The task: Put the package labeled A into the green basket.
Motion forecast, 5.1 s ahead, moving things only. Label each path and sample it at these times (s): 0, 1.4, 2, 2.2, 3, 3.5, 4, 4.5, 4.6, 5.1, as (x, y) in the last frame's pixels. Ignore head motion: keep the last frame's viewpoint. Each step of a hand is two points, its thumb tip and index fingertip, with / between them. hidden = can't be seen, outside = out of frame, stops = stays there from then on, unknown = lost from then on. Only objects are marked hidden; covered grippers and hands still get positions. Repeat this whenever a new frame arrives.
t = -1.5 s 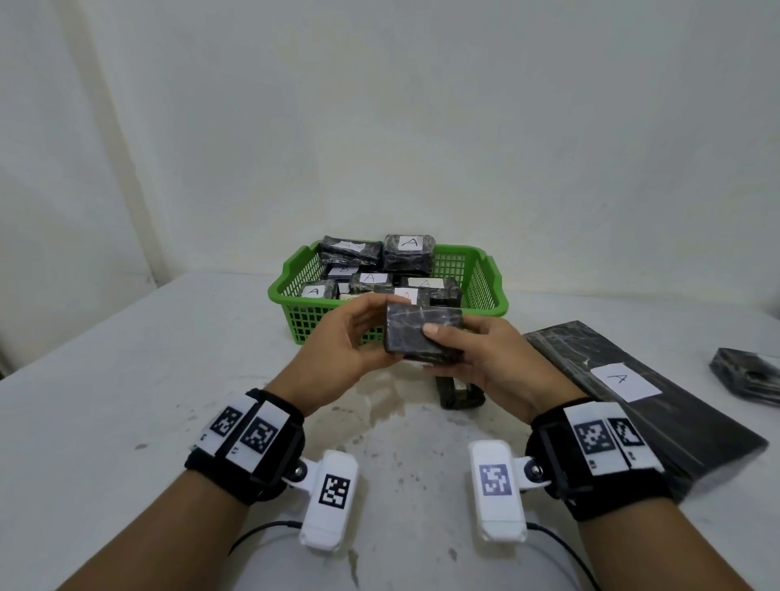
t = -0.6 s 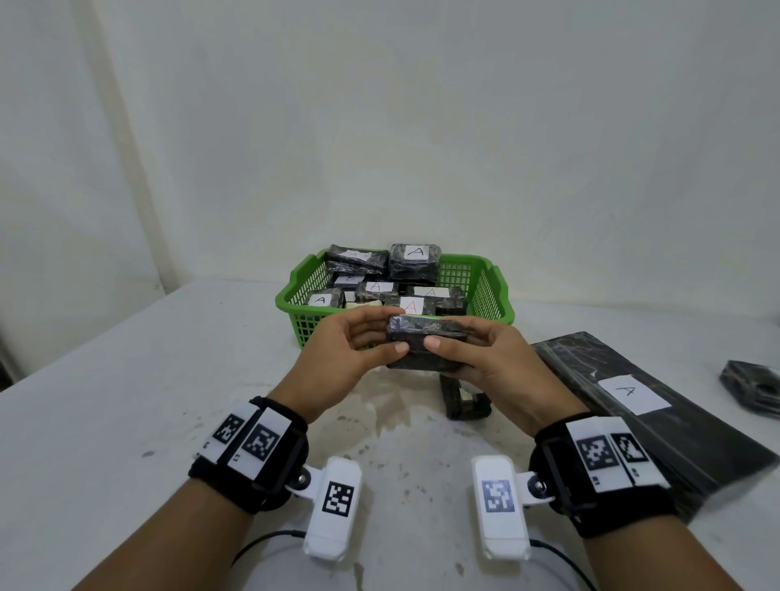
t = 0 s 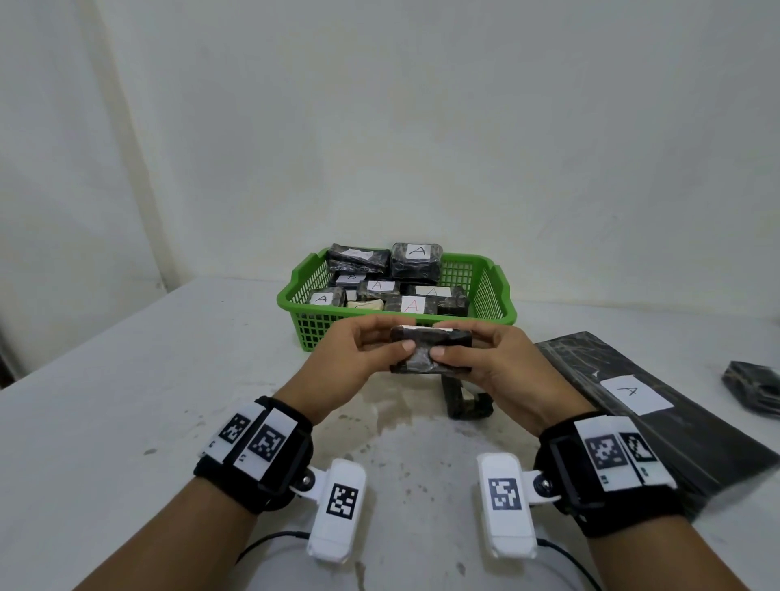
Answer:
small black wrapped package labeled A: (431, 349) (424, 343) (420, 344) (424, 346) (420, 343) (415, 341) (411, 340) (428, 323) (424, 329) (409, 329)
left hand: (410, 349)/(411, 320) (412, 351)/(412, 322) (399, 347)/(404, 329) (401, 345)/(408, 329) (409, 339)/(413, 321) (414, 362)/(406, 311) (414, 344)/(404, 297) (419, 336)/(409, 293) (418, 340)/(410, 300) (412, 339)/(401, 290)
right hand: (436, 356)/(433, 330) (434, 335)/(440, 307) (432, 341)/(421, 328) (429, 344)/(416, 331) (423, 337)/(418, 317) (419, 353)/(423, 307) (426, 353)/(431, 311) (435, 327)/(438, 299) (424, 332)/(432, 299) (420, 352)/(427, 294)

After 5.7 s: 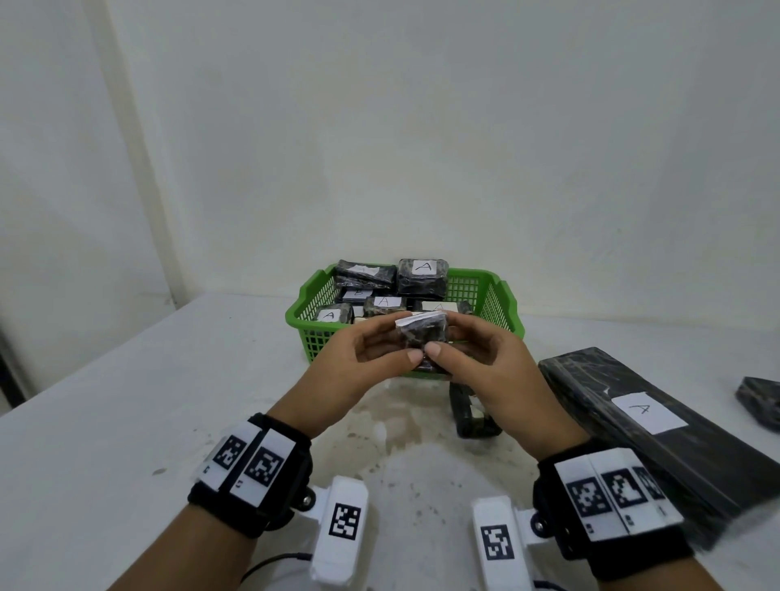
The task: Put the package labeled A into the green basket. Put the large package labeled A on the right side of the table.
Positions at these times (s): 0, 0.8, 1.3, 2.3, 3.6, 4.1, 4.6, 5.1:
small black wrapped package labeled A: (424, 339) (428, 353) (408, 287) (339, 291) hidden (341, 289) stops
large long black wrapped package labeled A: (662, 430) (662, 430) (662, 430) (662, 430) (662, 430) (662, 430) (693, 445) (750, 451)
left hand: (418, 355)/(417, 316) (401, 358)/(411, 312) (361, 262)/(364, 260) (319, 286)/(321, 300) (406, 277)/(395, 256) (595, 418)/(581, 316) (595, 444)/(630, 341) (619, 460)/(657, 377)
right hand: (430, 349)/(434, 310) (452, 338)/(433, 342) (423, 280)/(417, 289) (341, 284)/(355, 291) (447, 267)/(481, 253) (617, 389)/(669, 337) (644, 484)/(688, 415) (768, 502)/(745, 416)

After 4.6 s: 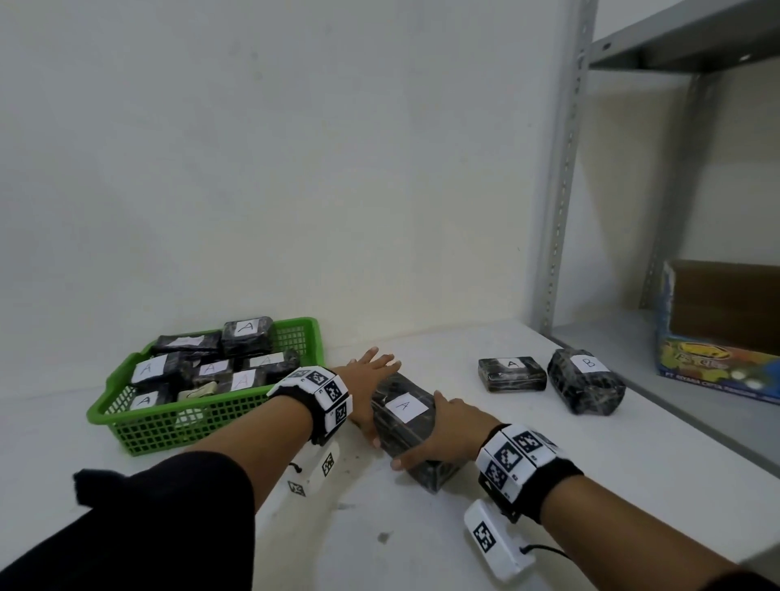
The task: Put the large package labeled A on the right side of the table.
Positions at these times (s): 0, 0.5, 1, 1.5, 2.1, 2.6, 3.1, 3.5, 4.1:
large long black wrapped package labeled A: (412, 426) (435, 422) (412, 379) (252, 382) (178, 401) (195, 403) (189, 415) (186, 419) (197, 420)
left hand: (376, 443)/(396, 357) (388, 450)/(415, 379) (379, 414)/(378, 358) (205, 390)/(206, 358) (129, 418)/(119, 379) (146, 426)/(133, 377) (128, 440)/(126, 394) (116, 448)/(121, 400) (131, 450)/(144, 414)
right hand: (389, 464)/(433, 401) (453, 448)/(454, 393) (454, 382)/(456, 338) (304, 373)/(333, 334) (197, 408)/(244, 351) (220, 402)/(236, 363) (228, 414)/(260, 350) (227, 414)/(260, 350) (228, 411)/(237, 384)

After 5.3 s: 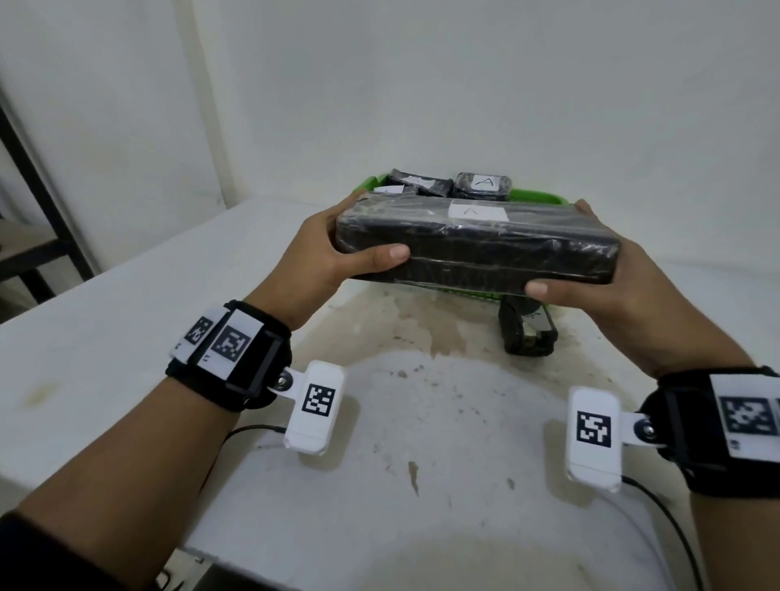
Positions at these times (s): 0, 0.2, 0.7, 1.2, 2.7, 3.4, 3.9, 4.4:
large long black wrapped package labeled A: (475, 244) (476, 226) (483, 253) (473, 251) (464, 257) (472, 235) (468, 261) (473, 268)
left hand: (404, 255)/(396, 209) (405, 267)/(367, 175) (398, 227)/(405, 222) (416, 262)/(402, 212) (380, 209)/(399, 205) (413, 236)/(389, 176) (402, 238)/(422, 225) (412, 270)/(401, 218)
right hand: (529, 284)/(527, 220) (549, 229)/(562, 183) (546, 222)/(523, 224) (512, 292)/(510, 221) (535, 241)/(521, 219) (577, 212)/(537, 215) (519, 264)/(526, 229) (542, 271)/(544, 211)

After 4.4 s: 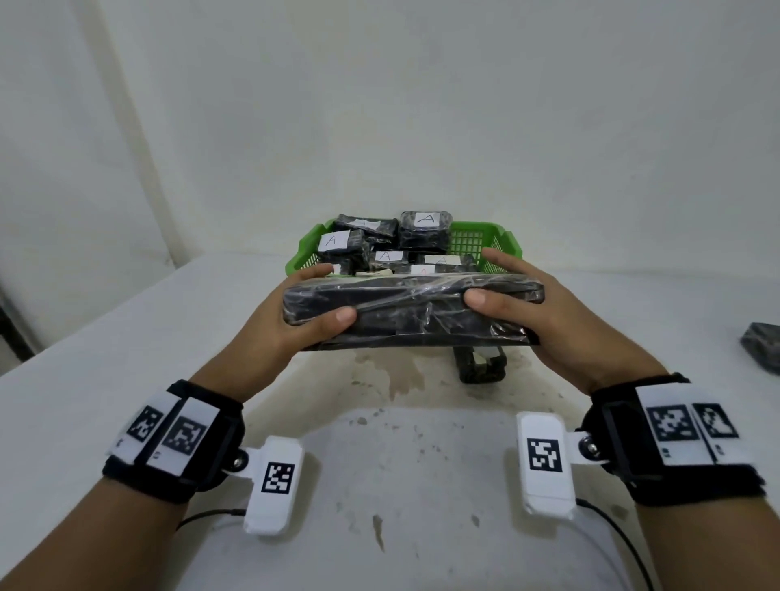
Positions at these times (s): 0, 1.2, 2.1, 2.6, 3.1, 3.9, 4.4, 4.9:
large long black wrapped package labeled A: (413, 310) (407, 293) (400, 309) (396, 302) (409, 270) (423, 292) (426, 296) (427, 275)
left hand: (352, 321)/(342, 268) (331, 269)/(346, 263) (344, 274)/(344, 268) (335, 277)/(327, 255) (357, 308)/(320, 244) (358, 315)/(352, 256) (357, 338)/(351, 254) (391, 353)/(360, 240)
right hand: (469, 310)/(474, 247) (471, 275)/(461, 272) (447, 272)/(461, 261) (444, 299)/(462, 247) (510, 221)/(476, 238) (486, 260)/(475, 252) (496, 269)/(480, 251) (511, 229)/(484, 239)

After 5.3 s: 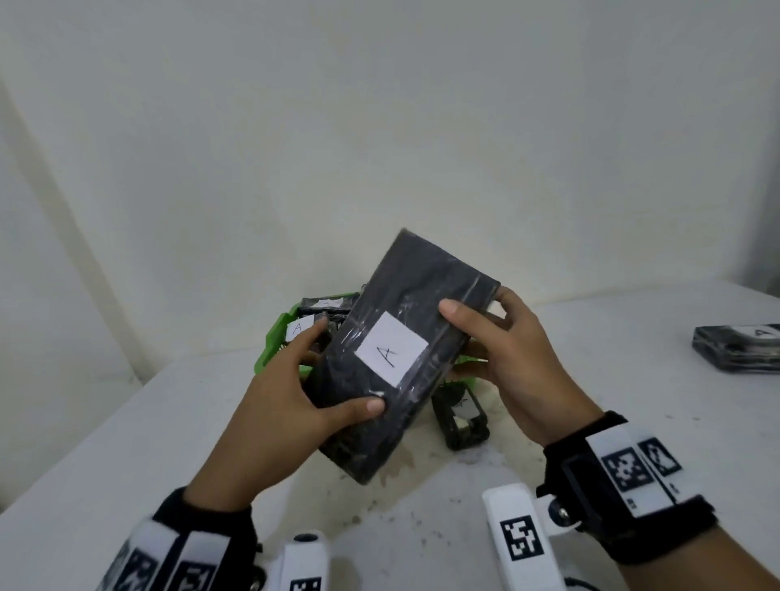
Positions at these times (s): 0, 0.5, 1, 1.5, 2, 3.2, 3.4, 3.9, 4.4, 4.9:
large long black wrapped package labeled A: (401, 352) (412, 318) (428, 311) (408, 340) (394, 341) (415, 359) (392, 343) (388, 308) (402, 331) (389, 345)
left hand: (385, 412)/(348, 317) (380, 379)/(350, 303) (397, 339)/(391, 287) (395, 350)/(384, 301) (391, 354)/(364, 289) (415, 382)/(371, 295) (385, 328)/(373, 297) (380, 350)/(324, 255) (383, 386)/(357, 285) (372, 358)/(345, 301)
right hand: (448, 303)/(455, 289) (462, 282)/(419, 290) (438, 309)/(428, 286) (410, 351)/(403, 304) (408, 355)/(414, 287) (424, 325)/(402, 323) (410, 342)/(407, 299) (505, 257)/(432, 271) (414, 343)/(417, 272) (390, 365)/(376, 316)

